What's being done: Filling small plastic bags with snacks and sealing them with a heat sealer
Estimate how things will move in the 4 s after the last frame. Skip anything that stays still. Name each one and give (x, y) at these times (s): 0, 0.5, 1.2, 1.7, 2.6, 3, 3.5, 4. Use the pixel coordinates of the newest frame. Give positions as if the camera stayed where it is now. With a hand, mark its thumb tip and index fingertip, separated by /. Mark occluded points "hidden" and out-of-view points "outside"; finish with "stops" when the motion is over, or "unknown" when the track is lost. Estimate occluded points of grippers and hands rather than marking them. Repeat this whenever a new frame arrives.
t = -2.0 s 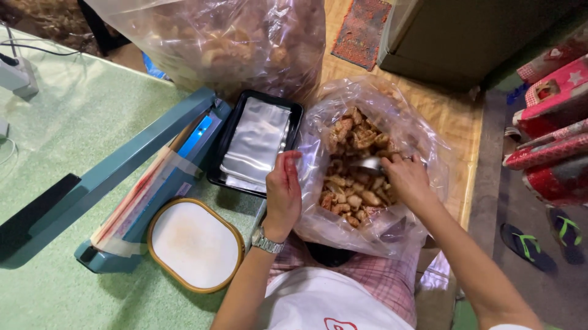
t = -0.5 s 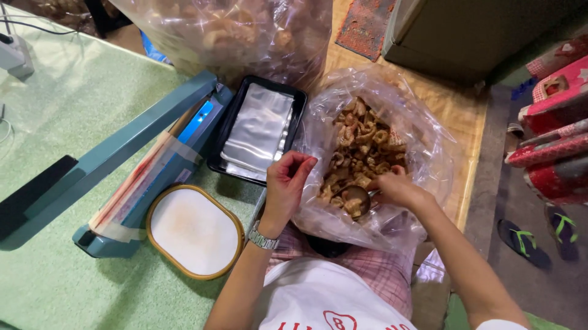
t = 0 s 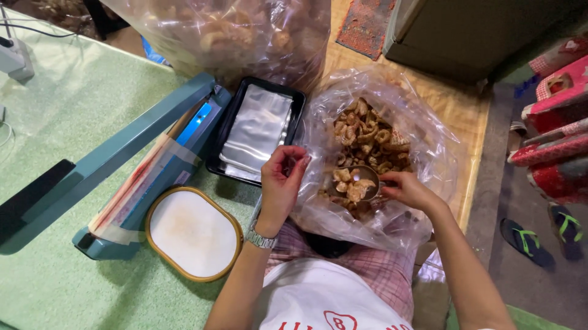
metal scoop: (360, 183) (379, 165) (389, 178) (394, 176) (410, 182) (406, 177) (407, 174) (402, 182)
small clear plastic bag: (317, 160) (327, 157) (338, 164) (360, 167) (368, 148) (373, 156) (378, 168) (362, 155)
left hand: (310, 158)/(305, 154) (321, 153)/(317, 153) (326, 157)/(327, 147) (343, 166)/(348, 157) (374, 167)/(375, 165) (377, 165)/(376, 158) (367, 163)/(369, 153) (356, 146)/(357, 144)
right hand: (384, 194)/(379, 184) (402, 193)/(403, 175) (410, 209)/(411, 192) (417, 205)/(418, 188) (446, 210)/(446, 191) (437, 200)/(442, 183) (444, 181)/(442, 187) (435, 200)/(438, 198)

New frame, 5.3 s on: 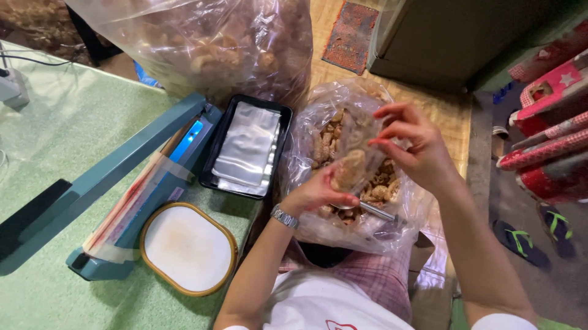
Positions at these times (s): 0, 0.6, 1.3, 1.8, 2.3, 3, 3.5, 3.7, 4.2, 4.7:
small clear plastic bag: (356, 158) (337, 160) (346, 168) (345, 166) (347, 155) (328, 151) (336, 168) (337, 169) (326, 155) (318, 156)
curved pork rind piece: hidden hidden hidden hidden hidden (326, 142) (330, 158) (332, 163) (358, 128) (318, 145)
left hand: (355, 205)/(354, 173) (347, 202)/(338, 164) (345, 206)/(340, 165) (346, 205)/(340, 166) (343, 177)/(342, 173) (333, 186)/(313, 137) (337, 189)/(320, 151) (334, 184)/(324, 153) (331, 178)/(311, 147) (277, 155)/(310, 139)
right hand: (375, 143)/(377, 143) (376, 175)/(377, 174) (396, 147)/(407, 130) (382, 148)/(382, 134) (350, 197)/(372, 139) (359, 199)/(346, 147) (371, 162)/(362, 156) (352, 174)/(341, 159) (369, 135)/(370, 127) (367, 158)/(347, 127)

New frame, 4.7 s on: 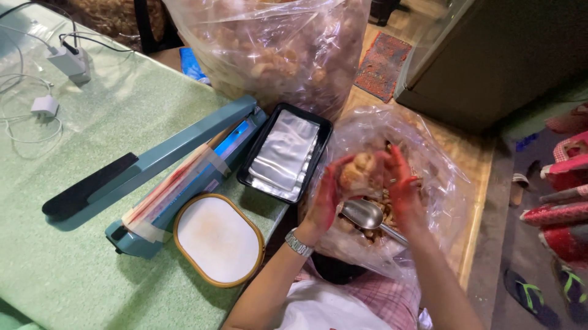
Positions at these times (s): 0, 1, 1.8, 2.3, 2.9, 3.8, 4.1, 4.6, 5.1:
small clear plastic bag: (362, 172) (212, 203) (197, 220) (196, 225) (212, 220) (209, 202) (213, 202) (235, 195) (210, 202)
teal heat sealer: (184, 184) (184, 184) (184, 184) (184, 184) (184, 184) (184, 184) (184, 184) (212, 158) (218, 159)
left hand: (325, 165)/(354, 154) (209, 224)/(180, 195) (181, 214)/(176, 208) (178, 211)/(181, 212) (168, 195)/(157, 202) (172, 183)/(158, 166) (164, 191)/(158, 202) (175, 184)/(178, 180) (146, 168)/(165, 172)
right hand: (416, 181)/(391, 149) (250, 182)/(229, 171) (209, 204)/(208, 199) (205, 208)/(201, 206) (201, 178)/(210, 178) (204, 169)/(199, 166) (130, 128)/(117, 123) (101, 182)/(96, 150) (105, 183)/(105, 158)

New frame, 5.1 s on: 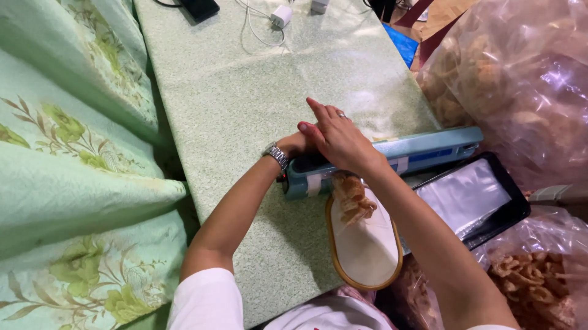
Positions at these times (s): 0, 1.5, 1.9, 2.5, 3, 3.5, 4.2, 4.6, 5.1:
metal scoop: (486, 321) (486, 321) (486, 321) (486, 321) (486, 321) (486, 321) (486, 321) (462, 308) outside
small clear plastic bag: (353, 196) (343, 195) (342, 194) (384, 217) hidden hidden hidden hidden hidden
small clear plastic bag: (464, 197) (464, 197) (464, 197) (464, 197) (464, 197) (465, 196) (504, 250) (556, 317) (514, 305)
teal heat sealer: (381, 162) (376, 171) (377, 169) (369, 174) stops
left hand: (329, 131)/(333, 141) (334, 123)/(317, 130) (341, 125)/(317, 130) (367, 241)/(347, 180) (454, 254)/(465, 228) (422, 212)/(431, 208) (510, 244)/(509, 238) (521, 313)/(576, 299) (509, 303)/(513, 298)
right hand: (301, 125)/(308, 100) (349, 187)/(354, 180) (346, 189)/(347, 182) (375, 236)/(395, 205) outside (440, 235)/(451, 226) (540, 277)/(545, 265) outside outside

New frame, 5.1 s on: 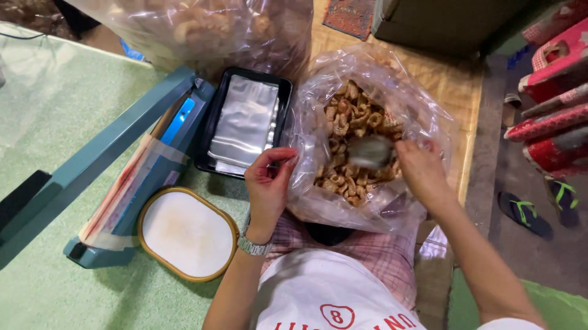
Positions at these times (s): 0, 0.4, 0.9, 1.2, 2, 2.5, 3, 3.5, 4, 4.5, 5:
metal scoop: (370, 152) (389, 151) (367, 152) (368, 153) (364, 178) (356, 185) (353, 176) (355, 186) (355, 166) (381, 163) (390, 164)
small clear plastic bag: (308, 156) (324, 153) (326, 157) (312, 158) (319, 168) (322, 163) (315, 153) (324, 150) (319, 150) (346, 155) (347, 149)
left hand: (299, 160)/(296, 154) (314, 163)/(309, 158) (314, 169)/(314, 165) (314, 171)/(310, 165) (314, 166)/(314, 163) (322, 165)/(323, 160) (317, 165)/(319, 151) (321, 165)/(326, 158) (314, 150)/(319, 146) (334, 173)/(341, 162) (333, 180)/(349, 146)
right hand: (405, 164)/(400, 158) (416, 152)/(408, 152) (391, 161)/(384, 159) (394, 158)/(384, 156) (389, 181)/(382, 174) (375, 172)/(365, 170) (374, 191)/(372, 172) (379, 190)/(372, 178) (380, 181)/(377, 168) (406, 184)/(405, 167) (414, 189)/(414, 172)

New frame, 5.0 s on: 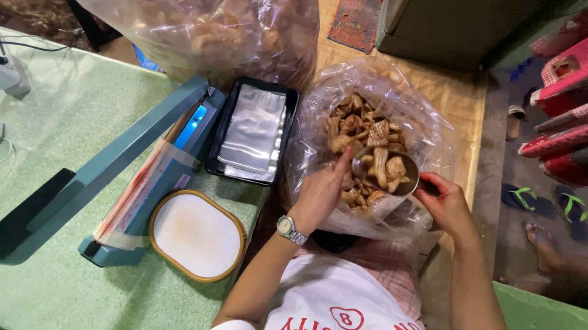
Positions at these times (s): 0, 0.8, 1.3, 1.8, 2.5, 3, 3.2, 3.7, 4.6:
metal scoop: (390, 171) (390, 178) (397, 170) (369, 183) (349, 194) stops
small clear plastic bag: (347, 158) (350, 154) (362, 165) (352, 154) (350, 167) (353, 175) (349, 173) (353, 168) (379, 167)
left hand: (334, 186)/(348, 154) (354, 168)/(356, 163) (350, 167)/(354, 158) (342, 149)/(344, 145) (340, 160)/(342, 156) (340, 162)/(343, 156) (342, 163)/(345, 158) (356, 166)/(359, 160) (346, 179)/(358, 139)
right hand: (414, 196)/(414, 179) (424, 199)/(424, 176) (440, 191)/(442, 181) (398, 202)/(398, 190) (362, 172)/(359, 167) (366, 196)/(357, 190) (367, 185)/(360, 180) (354, 182)/(357, 178) (403, 179)/(392, 154)

